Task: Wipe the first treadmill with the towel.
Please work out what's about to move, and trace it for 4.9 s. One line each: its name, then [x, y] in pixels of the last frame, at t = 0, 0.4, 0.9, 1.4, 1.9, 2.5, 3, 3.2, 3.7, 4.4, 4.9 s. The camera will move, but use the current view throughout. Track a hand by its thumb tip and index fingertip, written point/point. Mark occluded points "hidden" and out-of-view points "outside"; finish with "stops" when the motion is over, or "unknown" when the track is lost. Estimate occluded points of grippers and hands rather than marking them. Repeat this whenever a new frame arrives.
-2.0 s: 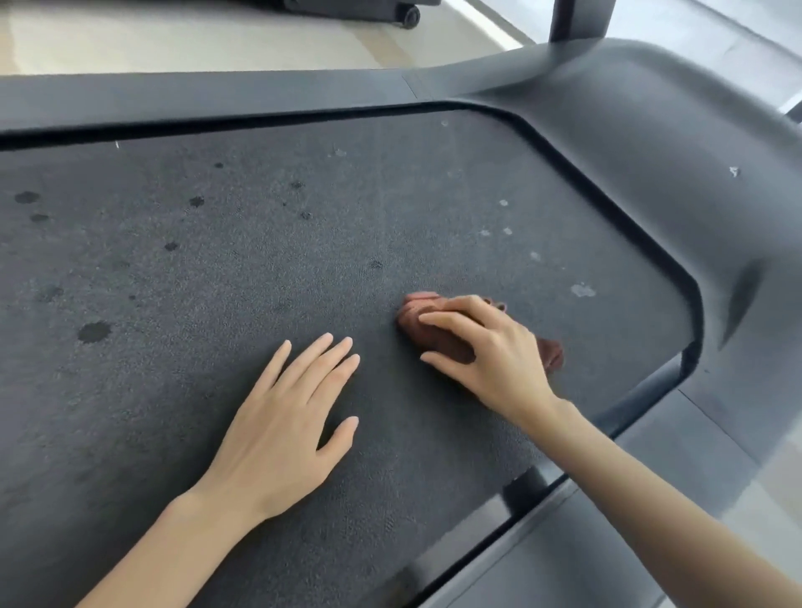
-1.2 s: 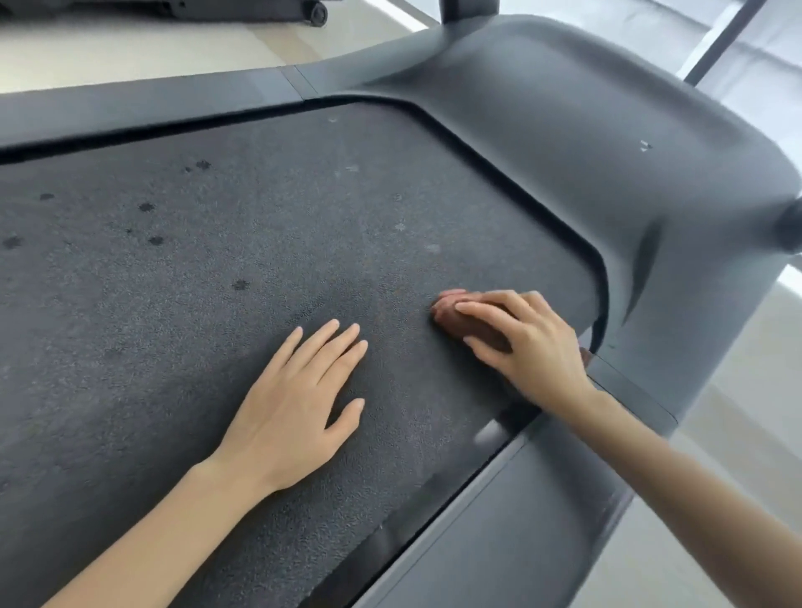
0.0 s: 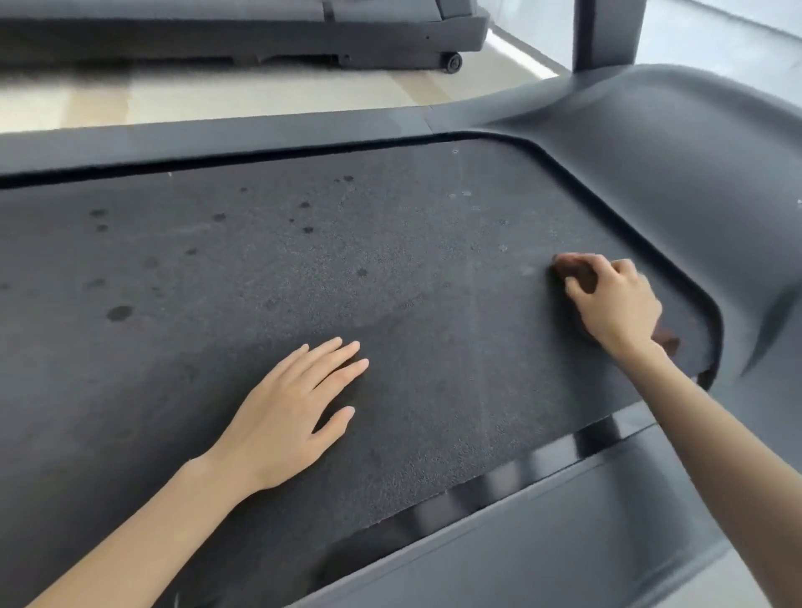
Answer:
reddish-brown towel: [595, 291] [305, 358] [260, 372] [184, 427] outside outside outside outside outside hidden hidden
left hand: [354, 404]/[367, 359] [137, 497]/[160, 444] outside outside outside outside outside outside outside unknown
right hand: [571, 278]/[579, 257] [259, 377]/[266, 349] [215, 382]/[223, 350] [137, 412]/[158, 369] outside outside outside outside outside unknown

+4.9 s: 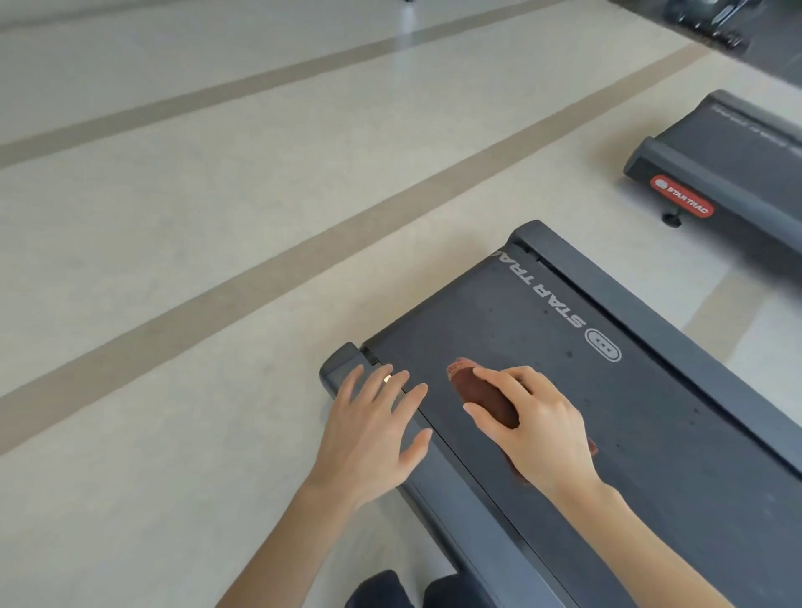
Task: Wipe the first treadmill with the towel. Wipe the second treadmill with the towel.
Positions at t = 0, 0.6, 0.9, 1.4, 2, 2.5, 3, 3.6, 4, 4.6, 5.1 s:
reddish-brown towel: [501, 407] [650, 197] [584, 23] outside outside outside outside outside outside outside outside
left hand: [424, 432]/[415, 392] [122, 99]/[225, 69] outside outside outside outside outside outside outside outside outside
right hand: [471, 408]/[479, 378] [524, 218]/[558, 98] [459, 45]/outside outside outside outside outside outside outside outside outside

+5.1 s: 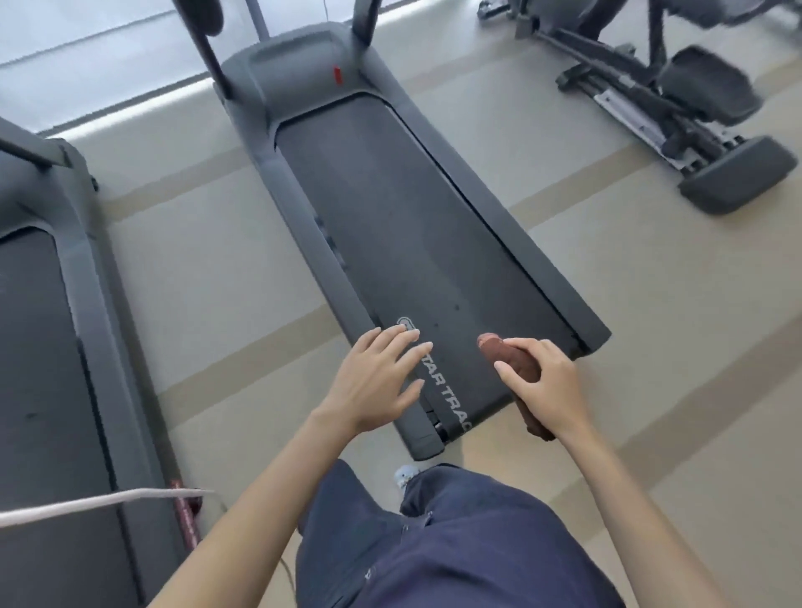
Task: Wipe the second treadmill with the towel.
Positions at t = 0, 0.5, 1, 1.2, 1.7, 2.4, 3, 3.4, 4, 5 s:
reddish-brown towel: [518, 374] [480, 330] [470, 380] [464, 394] [500, 366] [469, 363] [432, 369] [488, 329] [427, 353] [467, 295]
left hand: [420, 378]/[427, 342] [387, 306]/[407, 290] [423, 346]/[434, 336] [438, 361]/[450, 352] [443, 360]/[456, 352] [419, 357]/[432, 347] [408, 331]/[418, 317] [409, 330]/[418, 317] [407, 322]/[417, 309] [407, 312]/[416, 302]
right hand: [499, 366]/[502, 347] [463, 318]/[474, 303] [461, 369]/[472, 363] [454, 386]/[465, 381] [495, 348]/[505, 346] [460, 348]/[468, 342] [418, 364]/[425, 356] [479, 313]/[489, 309] [416, 348]/[422, 339] [457, 282]/[465, 278]

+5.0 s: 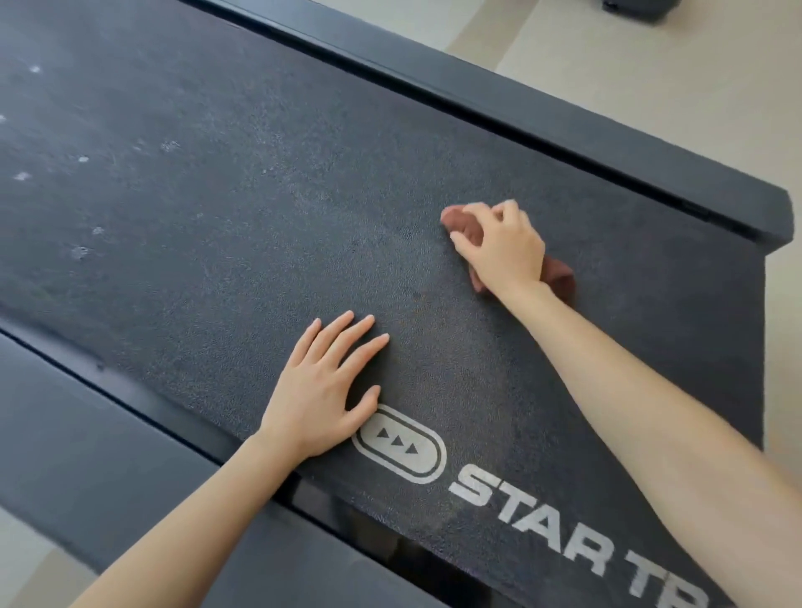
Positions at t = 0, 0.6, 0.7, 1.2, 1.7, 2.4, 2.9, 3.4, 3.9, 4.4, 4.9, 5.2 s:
reddish-brown towel: [496, 252] [477, 314] [476, 267] [477, 276] [426, 341] [432, 366] [325, 324] [310, 381] [237, 283] [280, 300] [281, 256] [304, 205]
left hand: [376, 384]/[384, 336] [369, 381]/[379, 333] [370, 381]/[379, 334] [316, 346]/[325, 304] [312, 348]/[324, 308] [310, 353]/[317, 308] [153, 306]/[182, 264] [149, 301]/[167, 265] [116, 316]/[131, 272] [146, 317]/[187, 274] [179, 320]/[200, 281] [178, 321]/[198, 281]
right hand: [457, 231]/[470, 213] [433, 303]/[440, 280] [435, 244]/[448, 225] [437, 261]/[443, 237] [388, 355]/[382, 328] [391, 370]/[397, 341] [284, 310]/[303, 284] [281, 378]/[288, 348] [195, 269]/[203, 245] [246, 297]/[255, 275] [239, 256]/[251, 237] [255, 186]/[267, 169]

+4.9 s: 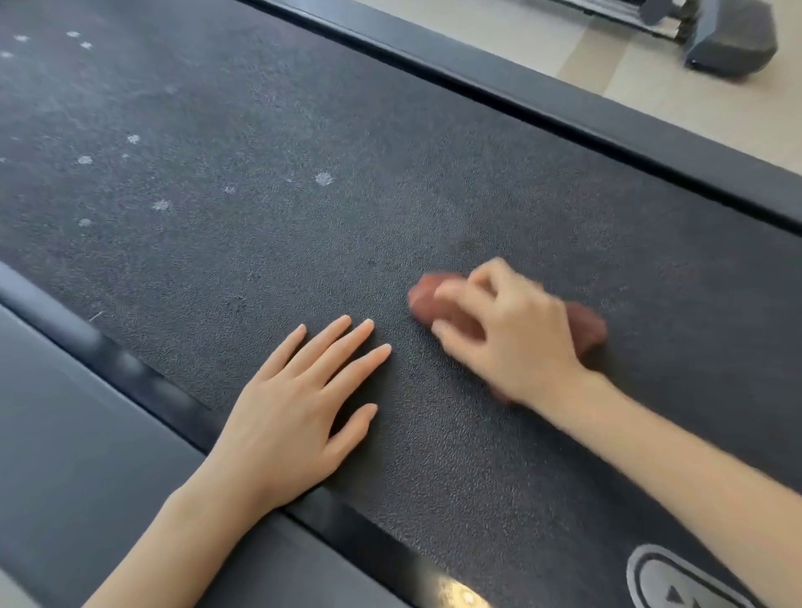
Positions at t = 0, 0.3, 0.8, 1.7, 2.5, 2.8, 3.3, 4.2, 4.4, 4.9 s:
reddish-brown towel: [491, 322] [495, 258] [452, 340] [342, 344] [317, 401] [337, 420] [420, 228] [333, 214] [225, 318] [241, 290]
left hand: [373, 404]/[382, 348] [372, 405]/[379, 348] [232, 379]/[228, 311] [154, 361]/[172, 302] [160, 349]/[138, 288] [160, 355]/[142, 292] [232, 306]/[220, 248] [80, 290]/[138, 239] [86, 313]/[141, 263] [92, 315]/[127, 264]
right hand: [438, 319]/[445, 295] [440, 231]/[449, 212] [405, 351]/[399, 319] [282, 368]/[278, 336] [272, 451]/[255, 433] [316, 491]/[286, 479] [367, 211]/[373, 189] [273, 191]/[303, 169] [169, 325]/[201, 289] [178, 280]/[220, 248]

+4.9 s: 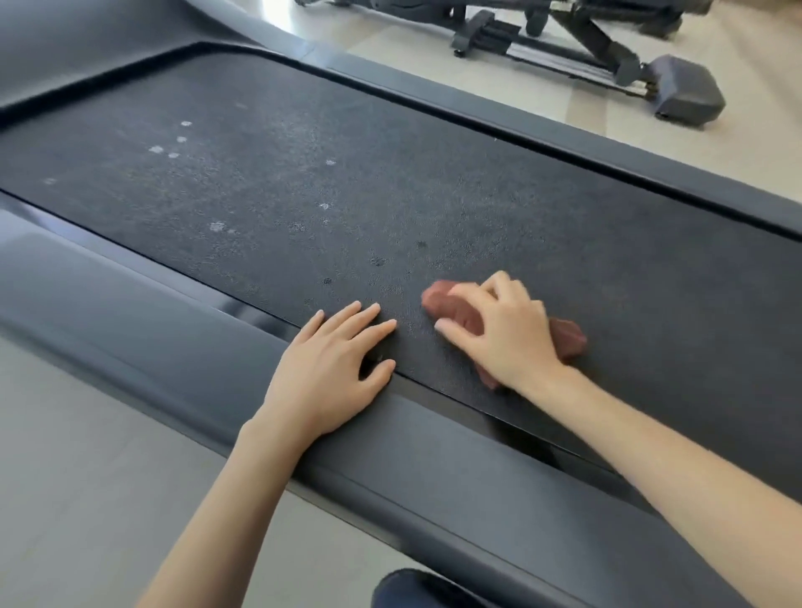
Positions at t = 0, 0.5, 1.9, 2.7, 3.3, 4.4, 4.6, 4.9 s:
reddish-brown towel: [489, 326] [435, 221] [417, 299] [337, 179] [375, 158] [310, 293] [346, 312] [218, 238]
left hand: [392, 356]/[397, 312] [314, 310]/[308, 270] [294, 312]/[275, 274] [181, 242]/[171, 213] [170, 234]/[169, 202] [138, 247]/[135, 208] [140, 246]/[135, 208] [132, 241]/[124, 200]
right hand: [438, 323]/[451, 294] [392, 205]/[403, 189] [387, 330]/[377, 312] [290, 171]/[302, 156] [336, 142]/[354, 131] [291, 311]/[289, 287] [323, 329]/[321, 303] [180, 249]/[187, 227]

